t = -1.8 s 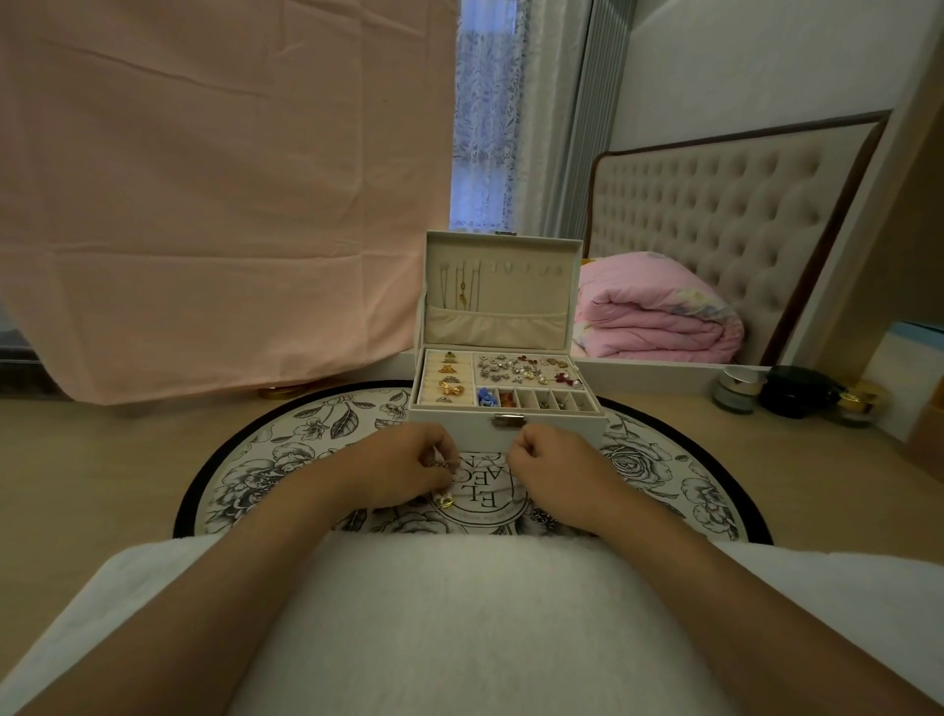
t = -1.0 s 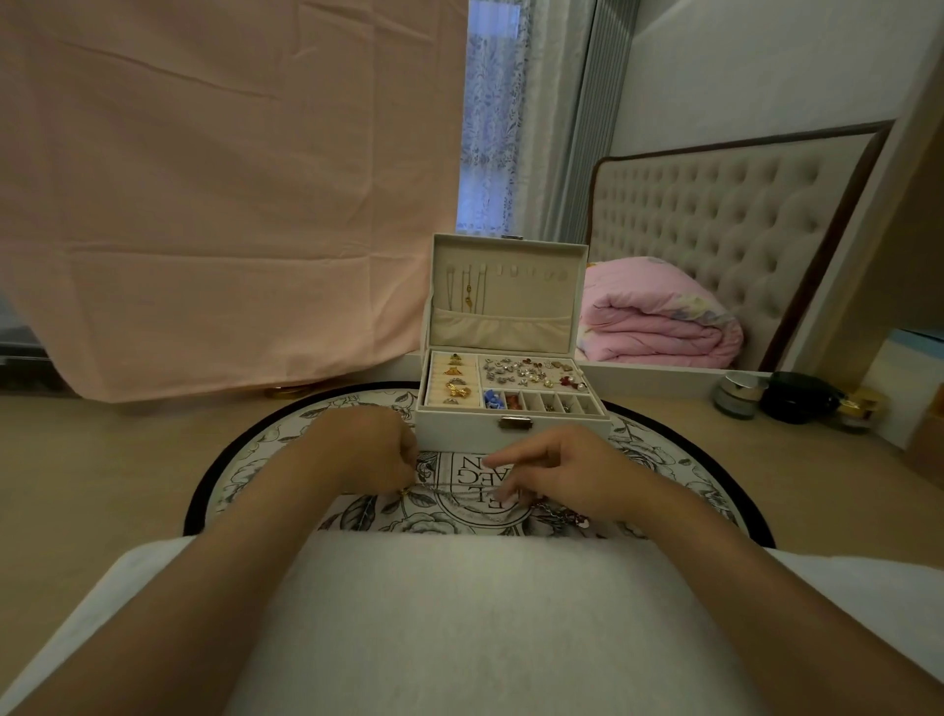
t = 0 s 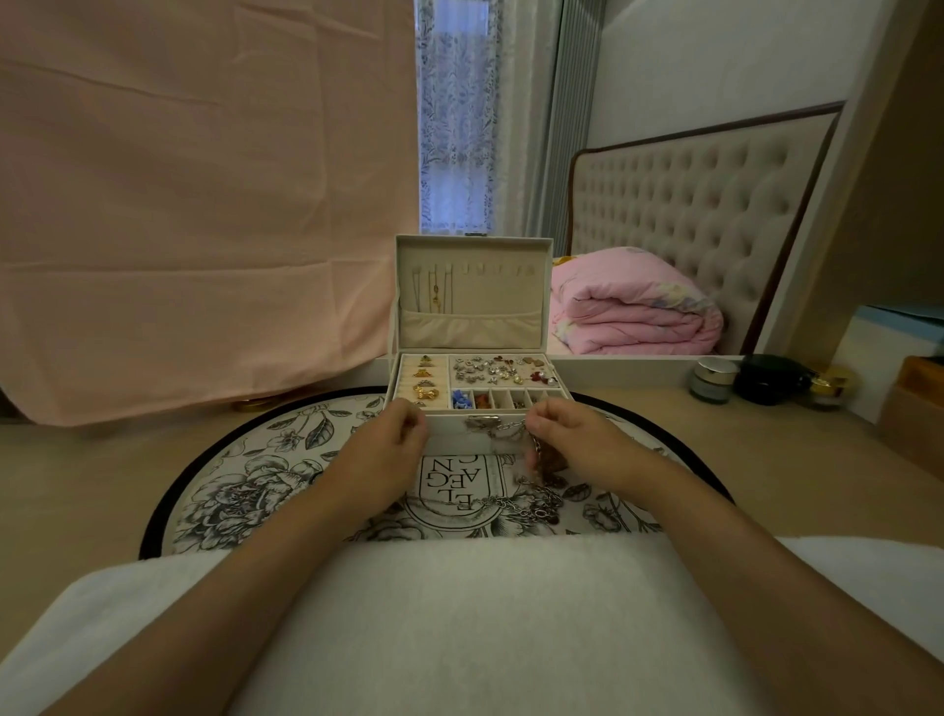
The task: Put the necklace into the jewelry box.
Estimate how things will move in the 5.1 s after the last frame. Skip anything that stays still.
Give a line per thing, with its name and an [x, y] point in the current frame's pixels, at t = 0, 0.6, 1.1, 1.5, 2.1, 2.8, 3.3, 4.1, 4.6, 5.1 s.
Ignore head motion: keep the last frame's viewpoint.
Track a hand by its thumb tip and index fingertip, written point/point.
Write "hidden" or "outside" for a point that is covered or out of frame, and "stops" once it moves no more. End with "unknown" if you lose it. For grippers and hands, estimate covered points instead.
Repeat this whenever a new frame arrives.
dark silver snake-chain necklace: hidden hidden hidden hidden hidden hidden [536, 484] [548, 430] [529, 456] [559, 438]
thin silver link necklace with pendant: [487, 430] [492, 439] [483, 461] [498, 467] [491, 445] [480, 486] hidden hidden hidden [471, 496]
left hand: [429, 418]/[431, 430] [392, 422]/[394, 432] [367, 444]/[367, 449] [454, 452]/[469, 439] [423, 421]/[435, 433] [419, 438]/[418, 440] [525, 469]/[528, 472] [536, 405]/[535, 422] [512, 433]/[508, 450] [557, 428]/[561, 410]
right hand: [528, 419]/[521, 435] [529, 440]/[531, 427] [570, 437]/[577, 447] [560, 449]/[541, 450] [553, 424]/[553, 437] [571, 455]/[573, 464] [553, 465]/[555, 475] [564, 443]/[562, 464] [574, 448]/[560, 448] [555, 406]/[546, 400]

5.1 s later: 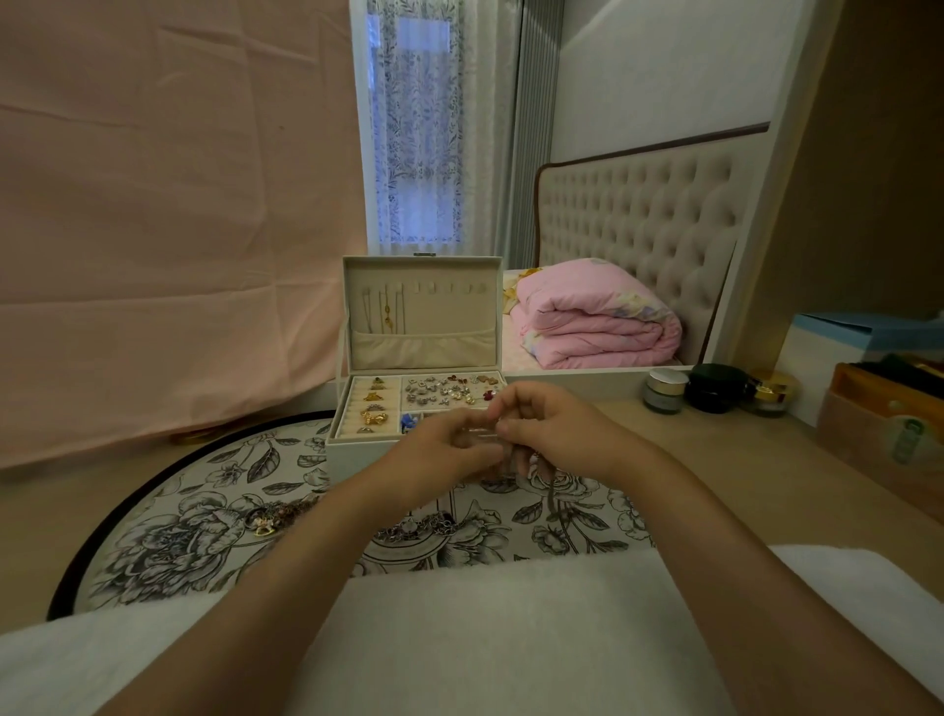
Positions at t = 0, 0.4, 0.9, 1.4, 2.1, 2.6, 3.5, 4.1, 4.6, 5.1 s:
dark silver snake-chain necklace: [504, 461] [477, 461] [464, 456] [470, 482] [442, 438] [410, 314] [412, 322] [409, 315] [412, 323] [414, 333]
left hand: [501, 451]/[507, 432] [449, 440]/[444, 466] [417, 455]/[414, 468] [480, 428]/[487, 434] [411, 347]/[417, 349] [405, 225]/[418, 237] [402, 279]/[392, 308] [396, 271]/[392, 289] [404, 276]/[396, 298] [407, 308]/[424, 311]
right hand: [500, 429]/[491, 423] [498, 449]/[511, 482] [507, 429]/[501, 450] [475, 453]/[478, 478] [430, 331]/[418, 345] [407, 230]/[404, 228] [426, 278]/[430, 286] [422, 271]/[429, 275] [423, 274]/[433, 282] [414, 298]/[410, 319]

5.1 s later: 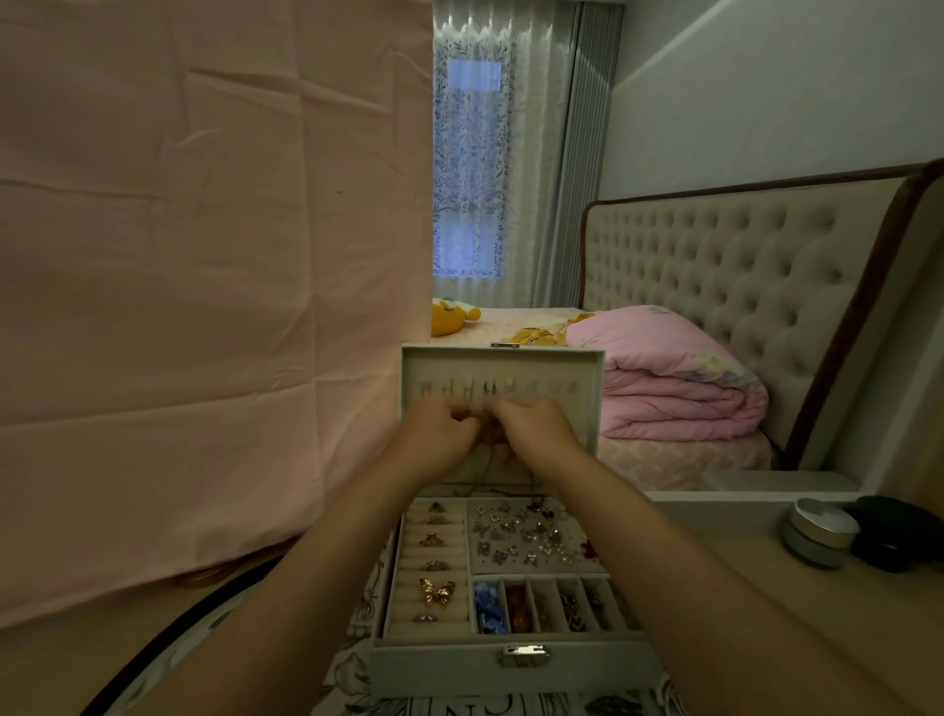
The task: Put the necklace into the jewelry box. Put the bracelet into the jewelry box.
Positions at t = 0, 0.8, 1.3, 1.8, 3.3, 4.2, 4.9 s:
dark silver snake-chain necklace: [491, 458] [490, 442] [488, 425] [484, 411] [488, 426] stops
left hand: [479, 415]/[501, 420] [505, 432]/[509, 451] [470, 450]/[481, 419] [478, 459]/[474, 435] outside [476, 711]/outside [415, 668]/outside
right hand: [488, 401]/[481, 425] [514, 435]/[500, 451] [491, 415]/[490, 431] [483, 437]/[477, 428] outside outside [639, 637]/[669, 707]

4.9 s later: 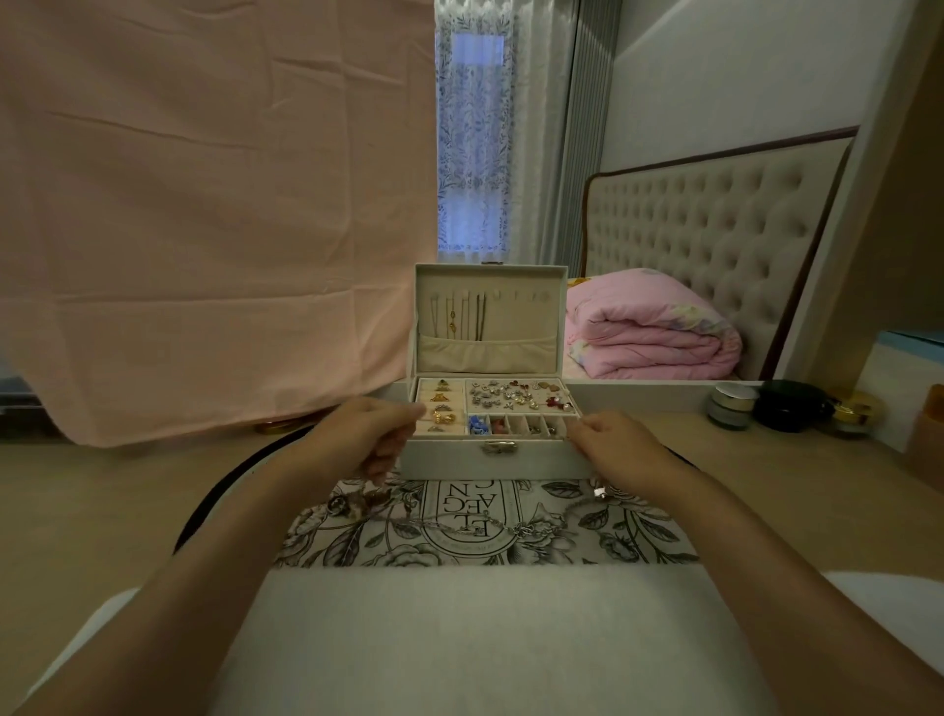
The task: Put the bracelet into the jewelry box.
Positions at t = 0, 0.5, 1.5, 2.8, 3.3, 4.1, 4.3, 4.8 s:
thin silver link necklace with pendant: [509, 435] [493, 473] [438, 524] [429, 492] [422, 513] [440, 521] [460, 534] [472, 482]
gold charm bracelet: [344, 505] [344, 505] [412, 527] [393, 482] [347, 456] [302, 502] [290, 514] [290, 514]
left hand: [429, 408]/[405, 443] [490, 425]/[481, 461] [408, 523]/[426, 507] [392, 454]/[399, 463] [370, 451]/[371, 460] [410, 500]/[444, 472] [442, 519]/[447, 517] [446, 498]/[452, 486]
right hand: [570, 422]/[584, 451] [484, 445]/[458, 447] [446, 498]/[427, 491] [451, 447]/[440, 466] [451, 519]/[462, 515] [480, 513]/[457, 495] [479, 533]/[473, 506] [498, 452]/[501, 466]

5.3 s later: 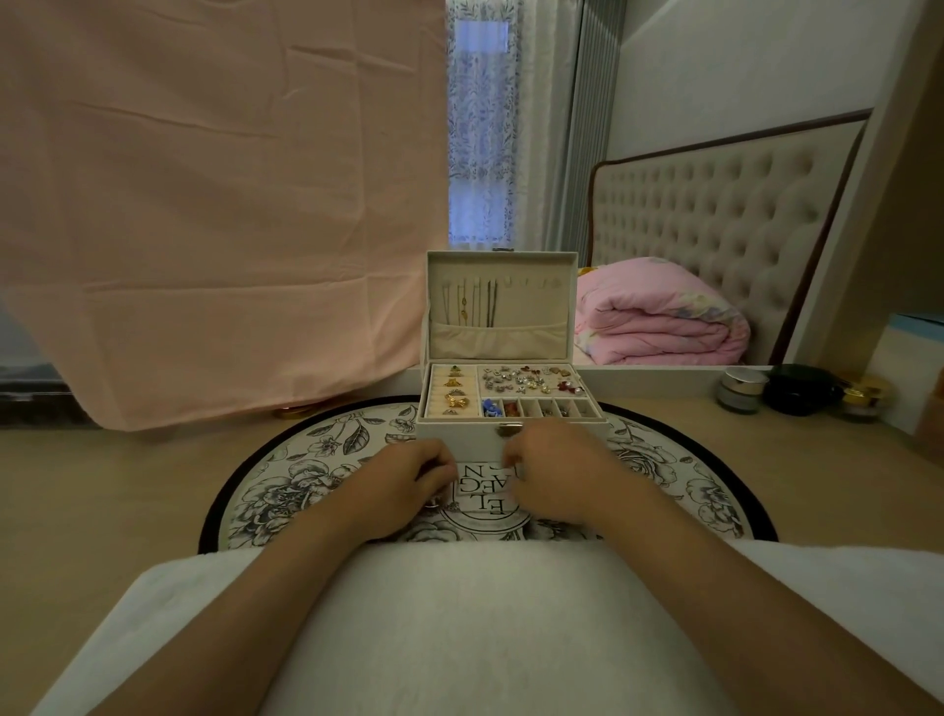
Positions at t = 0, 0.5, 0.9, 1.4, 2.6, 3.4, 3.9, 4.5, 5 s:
thin silver link necklace with pendant: [479, 495] [454, 507] [472, 462] [475, 447] [468, 473] [472, 460] [483, 456] [504, 472] [515, 471]
gold charm bracelet: [369, 499] [421, 507] [450, 494] hidden [455, 472] [449, 443] [461, 486] hidden hidden
left hand: [455, 466]/[455, 483] [413, 502]/[416, 495] [461, 503]/[458, 487] [444, 460]/[446, 463] [450, 451]/[452, 457] [435, 426]/[443, 453] [458, 475]/[471, 470] [444, 456]/[448, 426] [507, 457]/[513, 447]
right hand: [508, 476]/[504, 470] [476, 501]/[484, 508] [486, 429]/[491, 450] [504, 423]/[506, 434] [464, 460]/[466, 463] [485, 423]/[482, 438] [492, 415]/[486, 429] [496, 409]/[495, 430] [493, 415]/[502, 436]

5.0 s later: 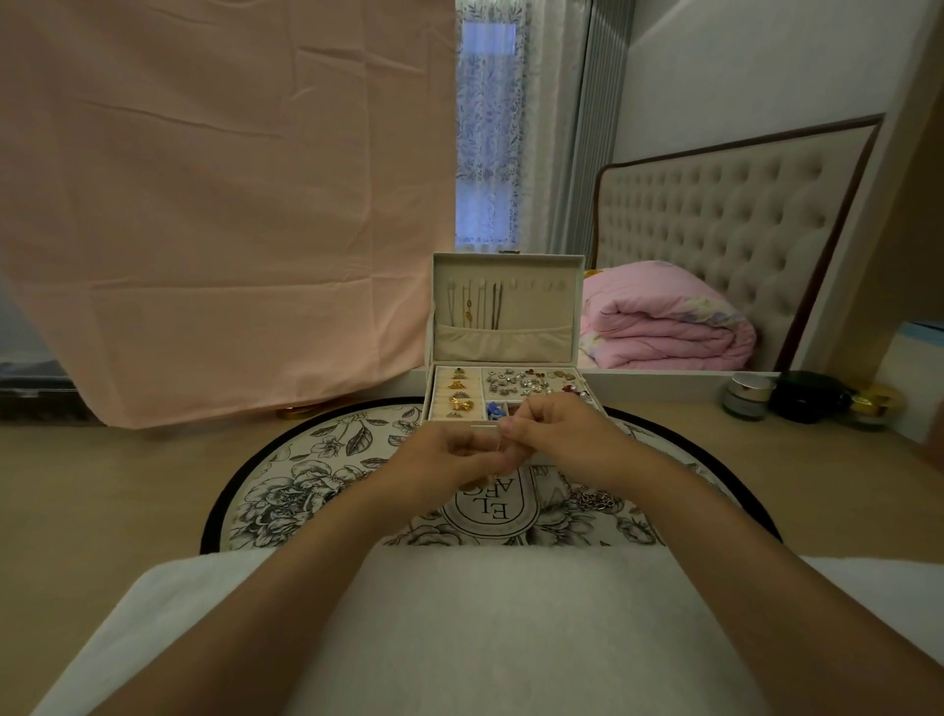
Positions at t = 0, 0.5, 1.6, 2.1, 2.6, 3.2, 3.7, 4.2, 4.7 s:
thin silver link necklace with pendant: [519, 475] [535, 428] [661, 375] [650, 373] [630, 361] [572, 327] [562, 323] [569, 333] [574, 328]
left hand: [511, 461]/[518, 451] [492, 355]/[477, 390] [643, 248]/[666, 253] [633, 280]/[631, 300] [586, 303]/[585, 314] [550, 274]/[556, 287] [557, 302]/[557, 314] [584, 360]/[591, 352] [599, 372]/[611, 356]
right hand: [498, 419]/[507, 440] [571, 369]/[586, 402] [667, 266]/[639, 272] [626, 282]/[615, 271] [587, 300]/[585, 307] [569, 266]/[571, 273] [563, 305]/[566, 310] [604, 392]/[601, 397] [610, 387]/[613, 392]

